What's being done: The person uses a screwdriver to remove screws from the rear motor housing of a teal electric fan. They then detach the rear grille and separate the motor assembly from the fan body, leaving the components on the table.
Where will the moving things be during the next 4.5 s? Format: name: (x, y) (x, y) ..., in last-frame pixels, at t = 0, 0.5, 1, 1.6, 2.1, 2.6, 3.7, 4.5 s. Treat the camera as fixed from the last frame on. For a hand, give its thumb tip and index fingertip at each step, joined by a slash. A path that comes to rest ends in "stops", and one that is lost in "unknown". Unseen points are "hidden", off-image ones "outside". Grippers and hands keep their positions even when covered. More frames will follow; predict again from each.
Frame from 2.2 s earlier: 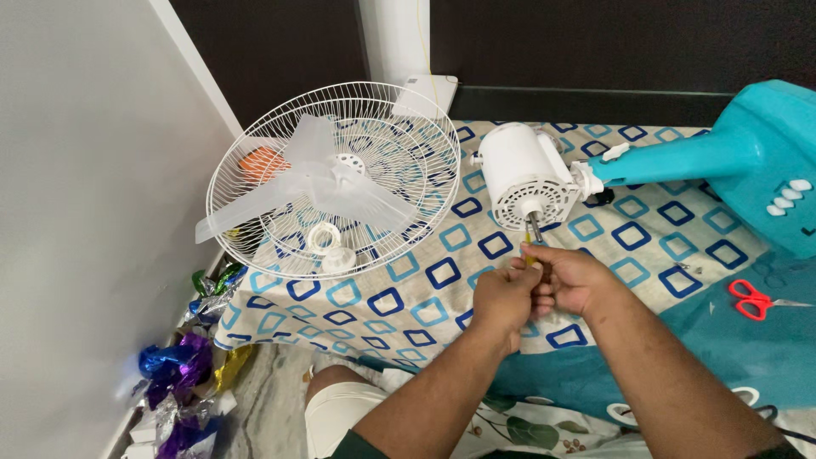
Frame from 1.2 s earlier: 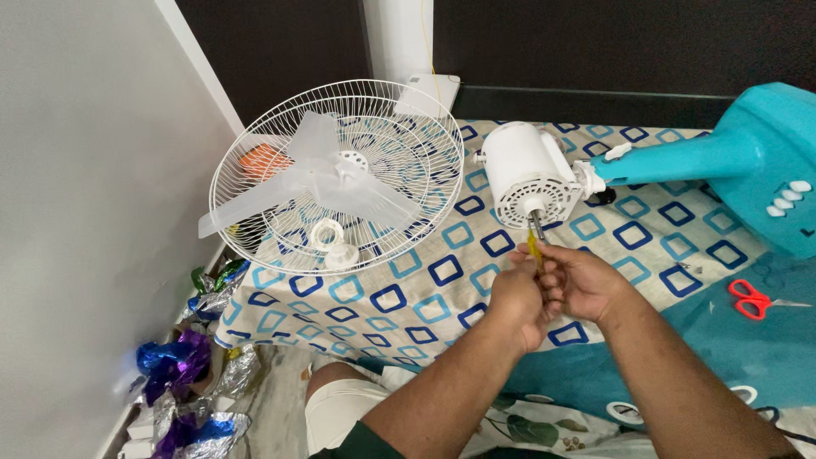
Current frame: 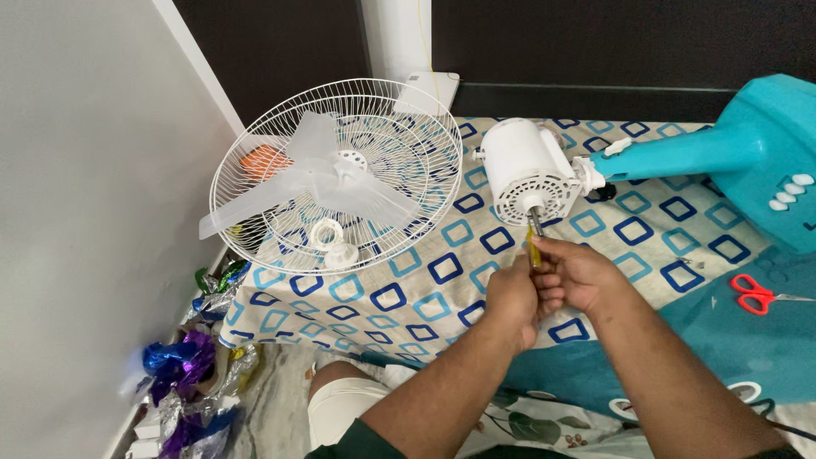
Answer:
yellow-handled screwdriver: (533, 249) (529, 250) (529, 244) (534, 253) (544, 262) (600, 236) (607, 244) (612, 245)
round white vented motor cover: (533, 200) (533, 200) (533, 200) (533, 200) (533, 200) (539, 195) (581, 154) (542, 152)
white fan motor housing: (522, 163) (522, 163) (522, 163) (522, 163) (522, 163) (525, 153) (568, 191) (526, 203)
left hand: (521, 249)/(548, 269) (519, 253)/(543, 266) (535, 246)/(547, 272) (523, 254)/(552, 265) (541, 251)/(552, 285) (535, 231)/(547, 212) (587, 116)/(572, 132) (543, 138)/(543, 127)
right hand: (536, 237)/(533, 254) (538, 245)/(519, 248) (537, 240)/(526, 262) (533, 243)/(527, 254) (534, 243)/(534, 260) (600, 245)/(604, 214) (589, 240)/(584, 236) (591, 243)/(587, 239)

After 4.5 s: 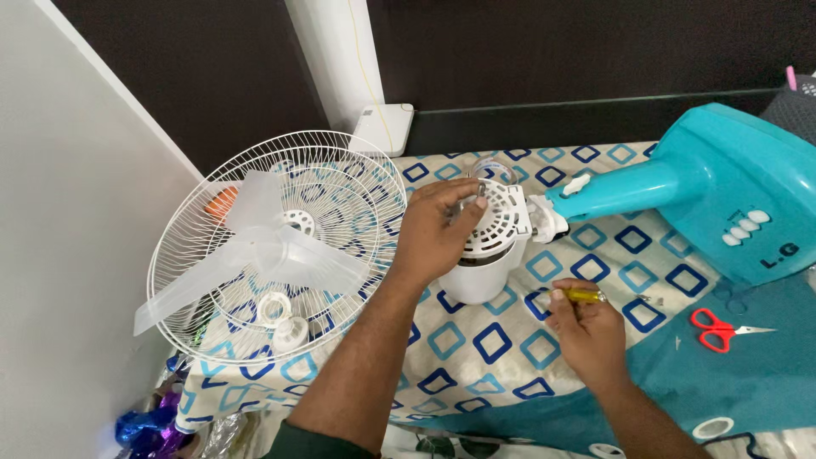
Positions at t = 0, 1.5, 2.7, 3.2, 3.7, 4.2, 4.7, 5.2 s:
yellow-handled screwdriver: (576, 295) (605, 298) (636, 301) (640, 301) (643, 302) (610, 352) (621, 345) (680, 309)
round white vented motor cover: (486, 217) (546, 187) (559, 323) (563, 323) (568, 316) (575, 310) stops
white fan motor housing: (479, 264) (473, 245) stops
left hand: (484, 204)/(485, 189) (497, 227)/(528, 206) (542, 313)/(545, 306) (544, 313)/(545, 312) (517, 302)/(523, 306) (554, 316)/(555, 319) (585, 321)/(576, 301) (573, 368)/(558, 323)
right hand: (555, 294)/(552, 288) (586, 291)/(576, 284) (586, 315)/(607, 314) (594, 312)/(618, 314) (596, 306)/(618, 307) (570, 342)/(603, 333) (596, 334)/(601, 320) (671, 311)/(677, 297)

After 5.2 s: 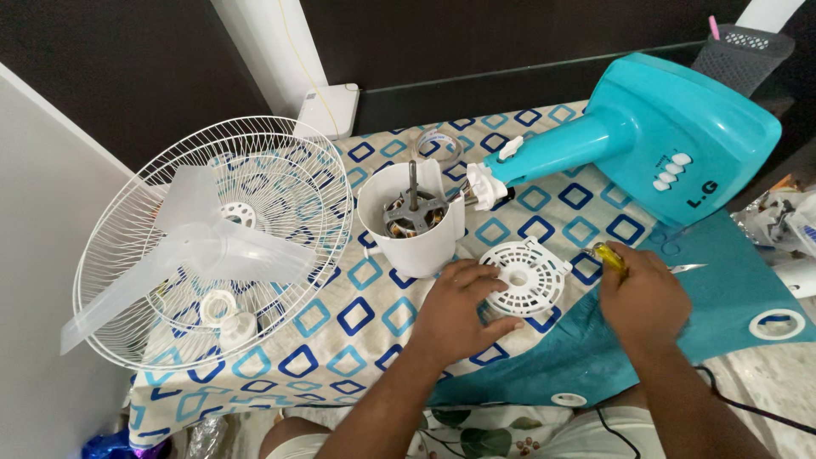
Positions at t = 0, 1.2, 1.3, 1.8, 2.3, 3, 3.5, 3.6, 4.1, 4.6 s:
yellow-handled screwdriver: (611, 259) (459, 293) (459, 295) (459, 299) (459, 298) (461, 286) stops
round white vented motor cover: (522, 278) (319, 299) (264, 286) (251, 289) stops
white fan motor housing: (412, 219) (412, 219) (412, 219) (412, 219) (412, 219) (412, 226) (438, 245) (440, 240) (439, 197) (440, 200)
left hand: (519, 328)/(502, 288) (284, 361)/(280, 348) (238, 349)/(227, 333) (281, 316)/(249, 301) (383, 274)/(368, 260) (375, 225)/(389, 232) (406, 254)/(362, 222) (410, 251)/(364, 210) (417, 237)/(389, 168) (423, 252)/(417, 190)
right hand: (608, 263)/(612, 249) (461, 298)/(465, 278) (455, 299)/(462, 281) (456, 304)/(463, 288) (448, 301)/(463, 279) (566, 147)/(525, 164) (548, 169)/(541, 167) (547, 167)/(544, 163) (547, 159)/(550, 154) (541, 174)/(547, 178)

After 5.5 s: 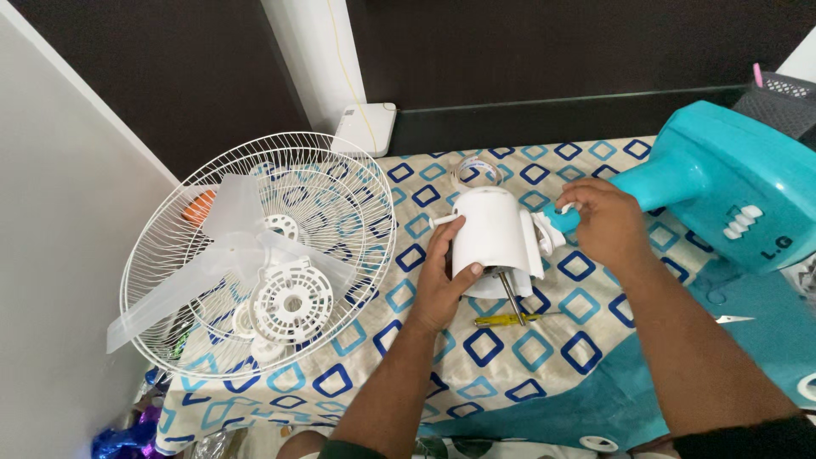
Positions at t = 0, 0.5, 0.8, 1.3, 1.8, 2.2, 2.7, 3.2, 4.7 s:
right hand: (585, 209)/(562, 205) (564, 207)/(563, 195) (583, 203)/(574, 208) (566, 208)/(561, 198) (582, 211)/(570, 211) (577, 216)/(576, 191) (557, 209)/(575, 199) (570, 205)/(567, 196) (563, 205)/(566, 192)

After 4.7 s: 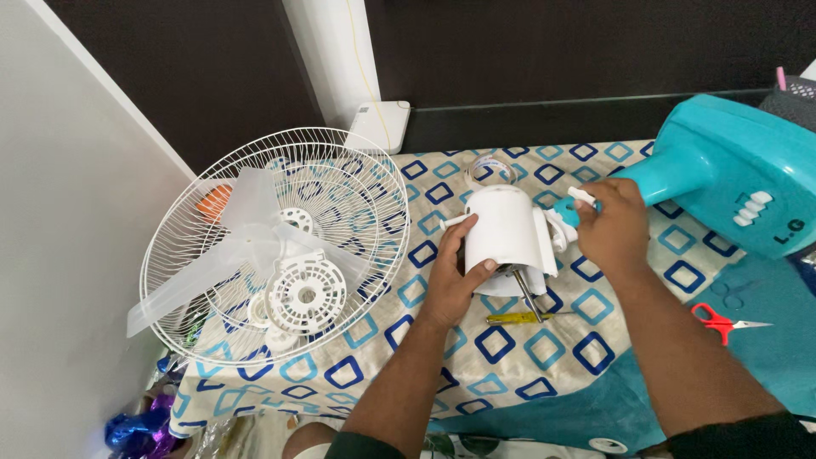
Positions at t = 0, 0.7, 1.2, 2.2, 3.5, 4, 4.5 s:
teal fan body: (695, 166) (695, 166) (695, 166) (695, 166) (700, 163) (714, 159) (726, 161)
white wing knob bolt: (581, 196) (580, 199) (583, 196) (722, 285) (697, 281) stops
left hand: (494, 264)/(475, 217) (494, 264)/(475, 218) (494, 264)/(476, 218) (489, 257)/(469, 210) (461, 235)/(446, 211) (504, 267)/(440, 204) (519, 256)/(455, 223)
right hand: (580, 204)/(583, 190) (582, 207)/(574, 196) (577, 205)/(584, 193) (712, 284)/(732, 286) (606, 210)/(574, 208) (588, 215)/(576, 204) (588, 218)/(575, 202)

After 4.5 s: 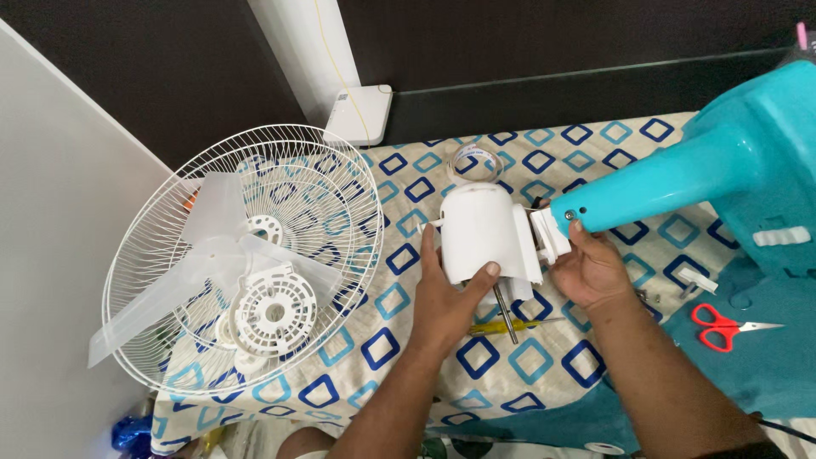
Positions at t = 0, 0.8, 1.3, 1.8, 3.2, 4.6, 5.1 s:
teal fan body: (727, 162) (712, 153) (689, 150) (688, 155) stops
white fan motor housing: (485, 238) (486, 252) (495, 259) (498, 259) (488, 264) stops
left hand: (494, 268)/(428, 229) (494, 271)/(426, 261) (477, 276)/(427, 268) (423, 249)/(443, 264) (434, 270)/(428, 255) (434, 269)/(428, 253) (431, 263)/(424, 255)
right hand: (573, 220)/(560, 202) (594, 223)/(561, 203) (572, 220)/(563, 210) (574, 214)/(637, 180) (467, 256)/(484, 202) stops

